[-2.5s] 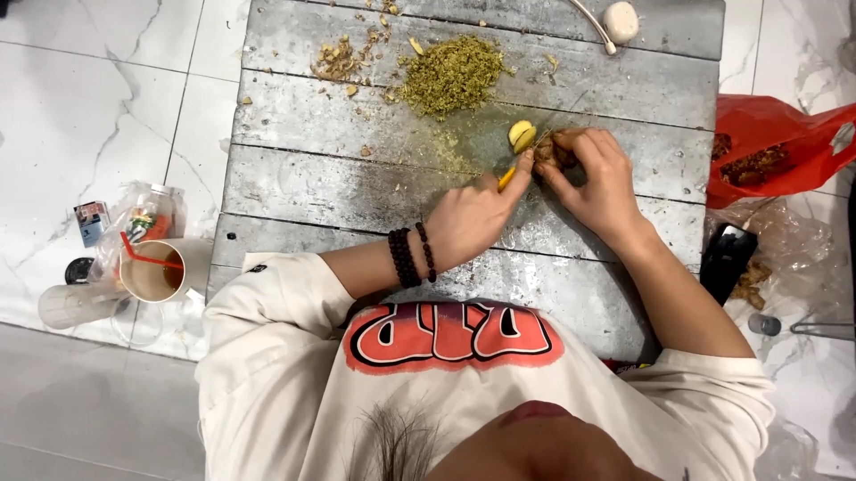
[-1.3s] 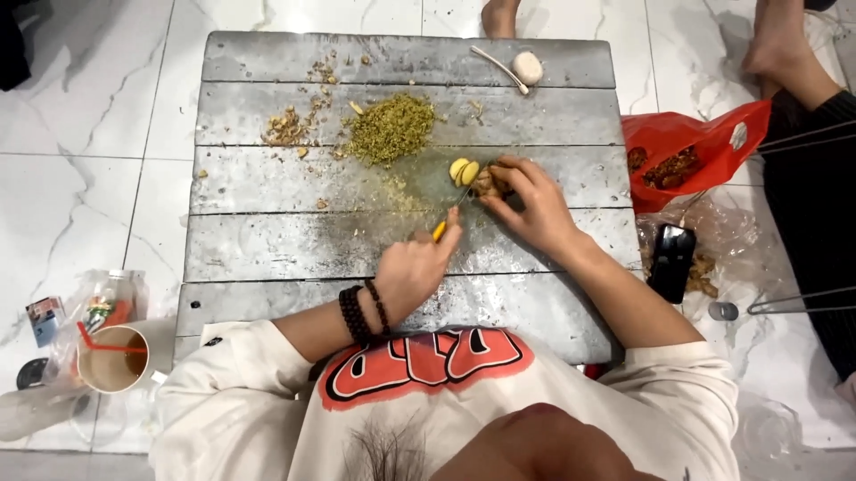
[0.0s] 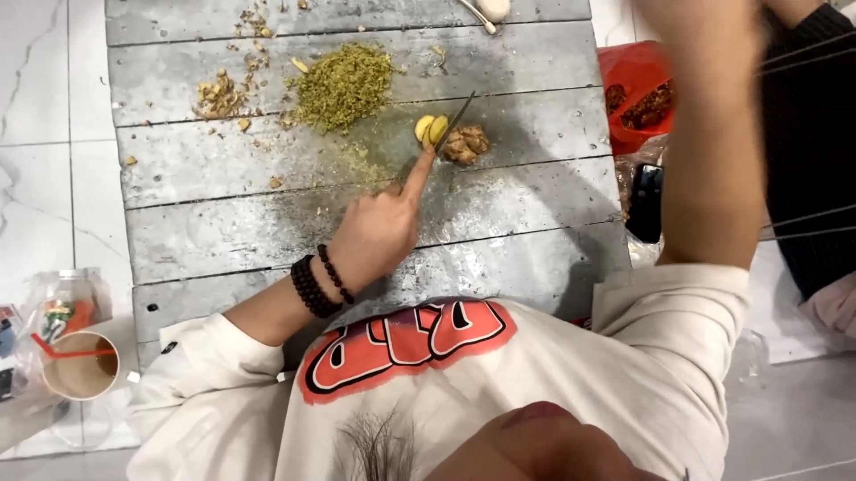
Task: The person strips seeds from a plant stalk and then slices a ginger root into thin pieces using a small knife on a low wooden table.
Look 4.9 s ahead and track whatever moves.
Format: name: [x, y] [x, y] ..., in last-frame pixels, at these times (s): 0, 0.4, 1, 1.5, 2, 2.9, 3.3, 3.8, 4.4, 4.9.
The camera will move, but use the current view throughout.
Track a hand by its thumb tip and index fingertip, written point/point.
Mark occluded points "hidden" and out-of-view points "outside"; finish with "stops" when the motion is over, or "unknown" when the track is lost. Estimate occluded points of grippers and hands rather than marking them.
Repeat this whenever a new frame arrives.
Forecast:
small knife with yellow handle: [443, 136] [444, 139] [450, 148] [439, 168] [450, 149] stops
left hand: [405, 203]/[432, 148] [404, 205]/[434, 147] [421, 201]/[450, 140] [414, 214]/[437, 158] [421, 200]/[441, 149] [412, 208]/[437, 149] [424, 198]/[449, 146] [421, 201]/[441, 149] [413, 204]/[436, 145] [415, 204]/[441, 149]
right hand: outside/[608, 4] [462, 156]/[467, 126] [462, 155]/[470, 135] [464, 154]/[471, 133] [472, 147]/[480, 127] [471, 158]/[476, 128] stops

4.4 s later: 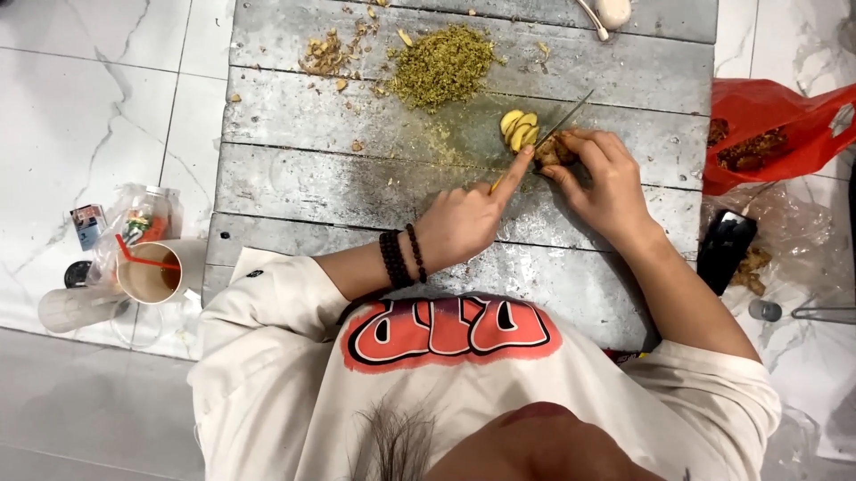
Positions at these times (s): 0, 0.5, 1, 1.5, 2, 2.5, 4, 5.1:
small knife with yellow handle: [538, 144] [537, 150] [546, 142] [523, 167] [511, 178] [531, 153] [530, 150] [528, 160]
left hand: [489, 198]/[527, 146] [491, 200]/[531, 151] [504, 188]/[542, 143] [488, 211]/[521, 163] [471, 220]/[505, 178] [485, 201]/[526, 153] [484, 200]/[522, 150] [491, 209]/[523, 163]

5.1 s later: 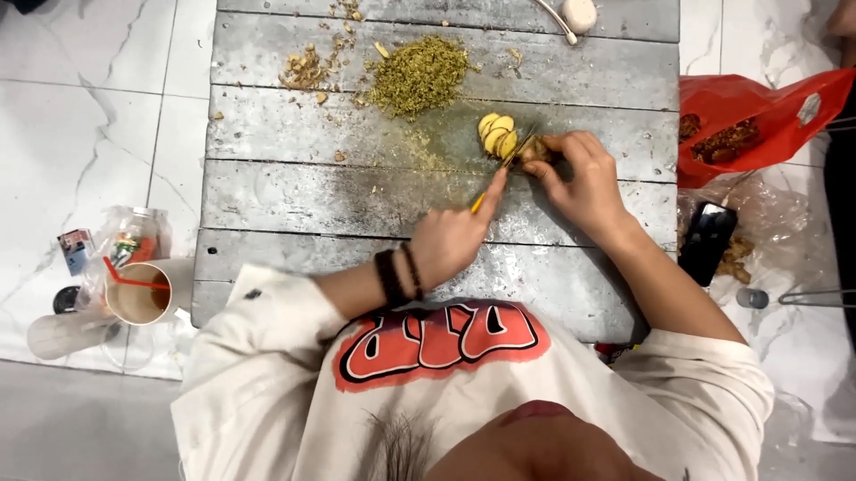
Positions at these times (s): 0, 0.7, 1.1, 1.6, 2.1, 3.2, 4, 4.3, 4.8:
small knife with yellow handle: [507, 164] [519, 165] [523, 161] [521, 163] [511, 170] [516, 158] [515, 164] [515, 165] [531, 150]
left hand: [474, 213]/[503, 167] [482, 208]/[520, 162] [486, 204]/[523, 162] [486, 214]/[522, 165] [470, 215]/[509, 171] [475, 205]/[510, 157] [473, 207]/[509, 165] [478, 206]/[511, 165] [490, 196]/[524, 149]

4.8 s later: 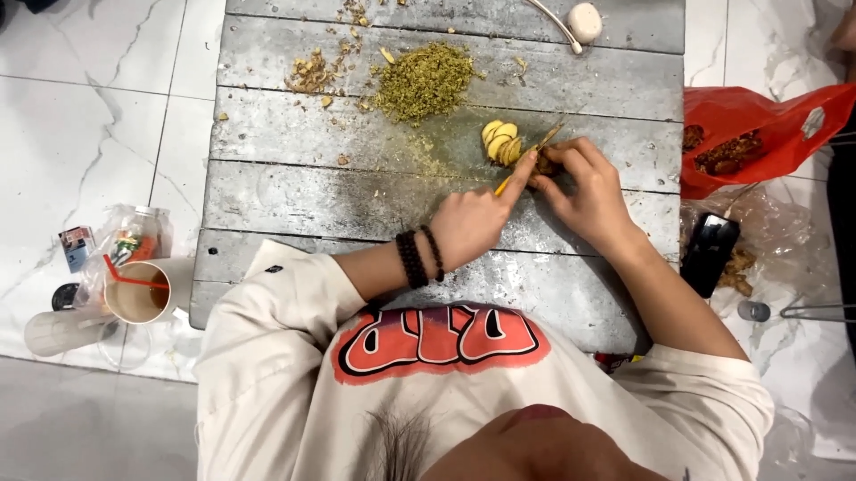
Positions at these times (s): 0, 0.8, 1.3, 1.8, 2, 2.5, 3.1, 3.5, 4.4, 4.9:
small knife with yellow handle: [534, 155] [517, 171] [506, 147] [520, 165] [521, 164] [508, 181] [524, 160] [522, 174] [513, 173] [504, 170]
left hand: [492, 200]/[527, 154] [482, 215]/[513, 170] [467, 202]/[493, 153] [481, 214]/[511, 170] [484, 219]/[513, 172] [469, 228]/[502, 183] [480, 205]/[515, 160] [483, 214]/[518, 173] [475, 218]/[509, 177] [469, 215]/[499, 171]

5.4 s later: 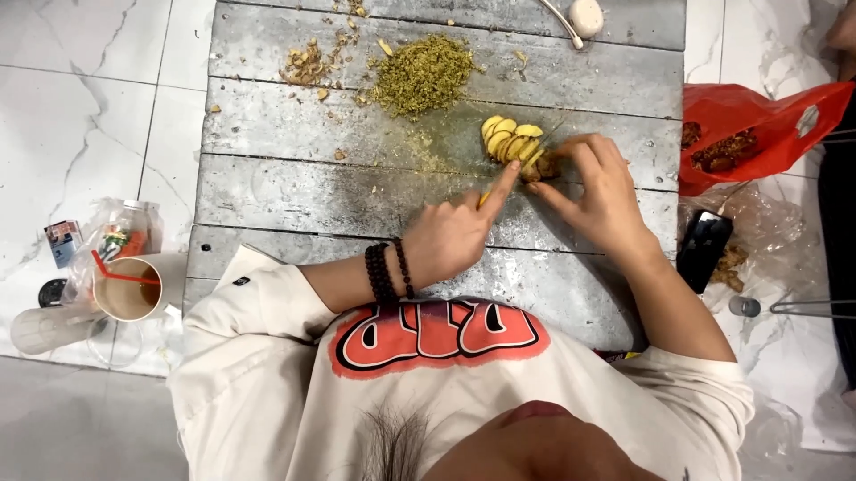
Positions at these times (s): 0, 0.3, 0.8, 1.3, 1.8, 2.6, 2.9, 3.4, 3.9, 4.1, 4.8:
small knife with yellow handle: [518, 163] [523, 171] [543, 155] [534, 163] [514, 188] [520, 138] [525, 146] [532, 154] stops
brown ginger root: [542, 166] [545, 165] [555, 164] [551, 159] [550, 161] [558, 155] [556, 158] stops
left hand: [482, 211]/[518, 162] [484, 219]/[521, 171] [506, 198]/[536, 157] [493, 216]/[528, 169] [477, 220]/[511, 184] [480, 194]/[504, 146] [482, 200]/[513, 153] [483, 203]/[518, 157] stops
right hand: [535, 189]/[556, 153] [536, 186]/[551, 162] [542, 182]/[553, 163] [542, 176]/[553, 162] [537, 176]/[554, 157] [543, 172]/[561, 138] [549, 169]/[559, 144] [551, 167]/[557, 148] [562, 167]/[562, 152] [565, 170]/[557, 154] [559, 164]/[560, 159]

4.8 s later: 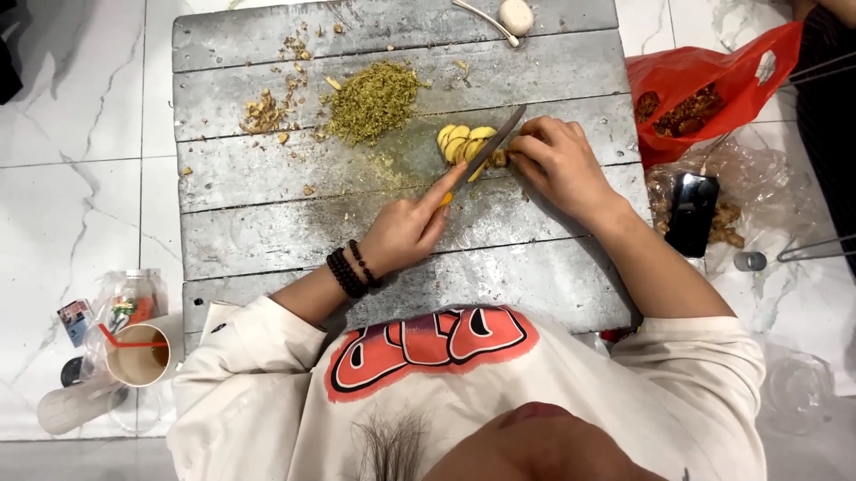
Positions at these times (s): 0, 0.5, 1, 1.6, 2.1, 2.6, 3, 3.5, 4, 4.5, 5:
small knife with yellow handle: [481, 156] [484, 158] [486, 156] [484, 157] [485, 158] [487, 157] [492, 167] [496, 166] [497, 159] [474, 172] [492, 171]
brown ginger root: [506, 155] [519, 156] [544, 152] [521, 147] [526, 143] [514, 158] [511, 162] [514, 157] [514, 155] [509, 157] [507, 160]
left hand: [443, 212]/[464, 163] [446, 212]/[467, 164] [448, 210]/[471, 164] [446, 210]/[469, 163] [447, 211]/[470, 164] [445, 205]/[471, 158] [457, 211]/[483, 167] [467, 212]/[496, 163] [480, 215]/[501, 161] [453, 223]/[474, 170] [461, 221]/[491, 171]
right hand: [512, 156]/[511, 151] [512, 164]/[519, 149] [550, 168]/[540, 141] [501, 174]/[510, 149] [543, 146]/[549, 123] [510, 171]/[516, 147] [509, 171]/[518, 156] stops

